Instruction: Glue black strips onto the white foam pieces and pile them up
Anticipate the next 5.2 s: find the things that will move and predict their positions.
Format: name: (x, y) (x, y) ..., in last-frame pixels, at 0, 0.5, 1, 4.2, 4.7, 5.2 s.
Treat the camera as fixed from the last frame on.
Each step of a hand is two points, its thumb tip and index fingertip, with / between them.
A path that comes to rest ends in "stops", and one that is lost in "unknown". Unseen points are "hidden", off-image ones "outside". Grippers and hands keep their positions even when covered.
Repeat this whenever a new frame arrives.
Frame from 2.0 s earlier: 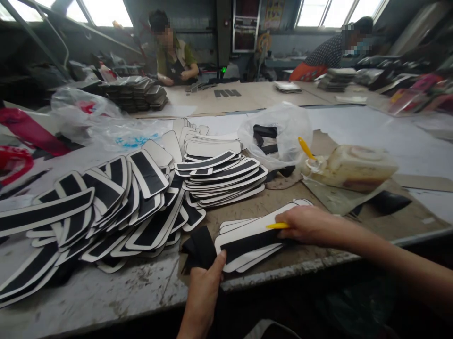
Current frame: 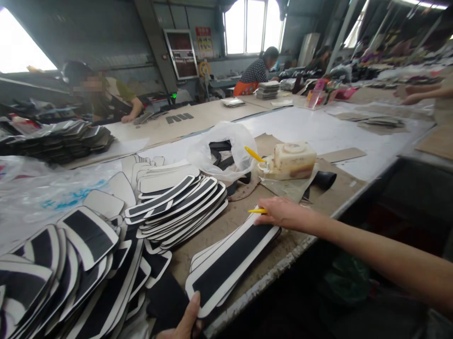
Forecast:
yellow-handled glue brush: (262, 211) (299, 222) (299, 233) (295, 255) (290, 257) (255, 226)
bunch of black strips: hidden hidden (162, 329) (156, 333) (154, 334) outside
white foam piece: (232, 261) (233, 271) (238, 274) (237, 285) (236, 277) (166, 259)
black strip: (232, 261) (234, 267) (239, 272) (238, 284) (239, 275) (166, 259)
right hand: (256, 220)/(263, 214) (270, 211)/(284, 224) (274, 219)/(284, 232) (273, 234)/(283, 246) (268, 233)/(282, 245) (236, 215)/(240, 226)

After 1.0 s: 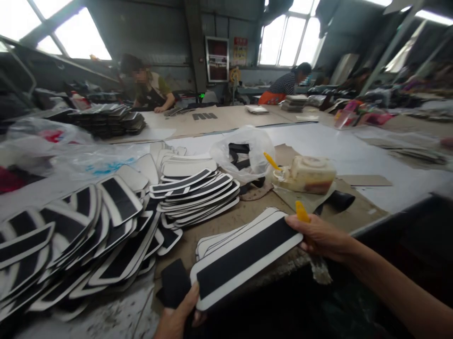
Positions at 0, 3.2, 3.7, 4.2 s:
yellow-handled glue brush: (310, 237) (303, 257) (297, 257) (268, 220)
bunch of black strips: (175, 284) (167, 288) (166, 288) (55, 290)
white foam piece: (246, 258) (243, 268) (243, 261) (186, 229)
black strip: (246, 258) (243, 269) (245, 261) (187, 229)
left hand: (204, 278)/(203, 296) (200, 277)/(197, 274) (190, 281)/(191, 274) (106, 266)/(107, 261)
right hand: (287, 219)/(294, 235) (284, 232)/(291, 247) (279, 231)/(290, 246) (253, 207)/(253, 219)

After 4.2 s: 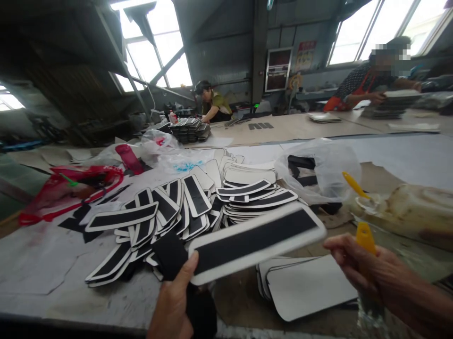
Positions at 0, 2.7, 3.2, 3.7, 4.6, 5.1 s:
yellow-handled glue brush: (368, 268) (388, 185) (404, 192) outside (389, 285) (421, 288)
bunch of black strips: (171, 256) hidden hidden (251, 279) (244, 286) (244, 284)
white foam piece: (256, 241) hidden hidden (195, 202) stops
black strip: (256, 241) hidden hidden (196, 202) stops
right hand: (342, 243)/(336, 256) (377, 183)/(375, 186) (390, 190)/(394, 192) (450, 229)/(435, 228) (375, 279)/(373, 277) (404, 288)/(392, 277)

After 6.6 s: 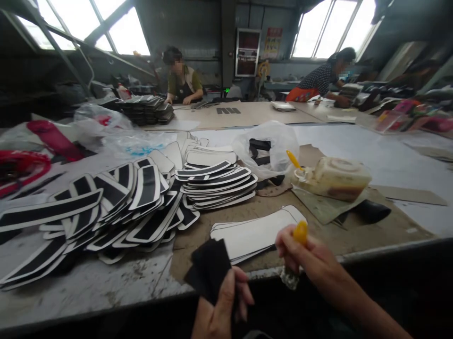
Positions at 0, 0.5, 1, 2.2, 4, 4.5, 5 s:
yellow-handled glue brush: (295, 252) (273, 263) (277, 219) (273, 230) (305, 213) (326, 243) (323, 241)
bunch of black strips: (210, 269) (220, 282) (181, 281) (192, 245) hidden hidden (186, 254)
white foam piece: (253, 234) (253, 234) (253, 234) (253, 234) (253, 234) (254, 248) (255, 244)
black strip: hidden (245, 267) (271, 237) (249, 242) (252, 242) stops
left hand: (235, 270)/(244, 280) (251, 283)/(259, 289) (211, 275)/(213, 297) (216, 246)/(205, 272) unknown
right hand: (282, 235)/(279, 247) (251, 259)/(259, 271) (258, 225)/(270, 235) (266, 236)/(273, 240) (294, 217)/(303, 219) (297, 221)/(306, 234) (293, 225)/(306, 239)

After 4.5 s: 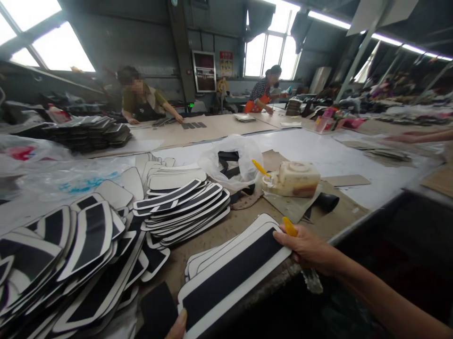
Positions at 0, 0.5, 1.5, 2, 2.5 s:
yellow-handled glue brush: (299, 250) (297, 248) (266, 252) (234, 237) (241, 236)
bunch of black strips: hidden (151, 319) (111, 333) outside outside
white foam piece: (235, 278) (236, 271) (212, 269) (179, 248) (59, 243)
black strip: (235, 278) (235, 272) (211, 269) (179, 247) (56, 244)
right hand: (271, 235)/(282, 245) (268, 240)/(283, 250) (248, 230)/(259, 239) (219, 214)/(230, 230) (239, 210)/(233, 226)

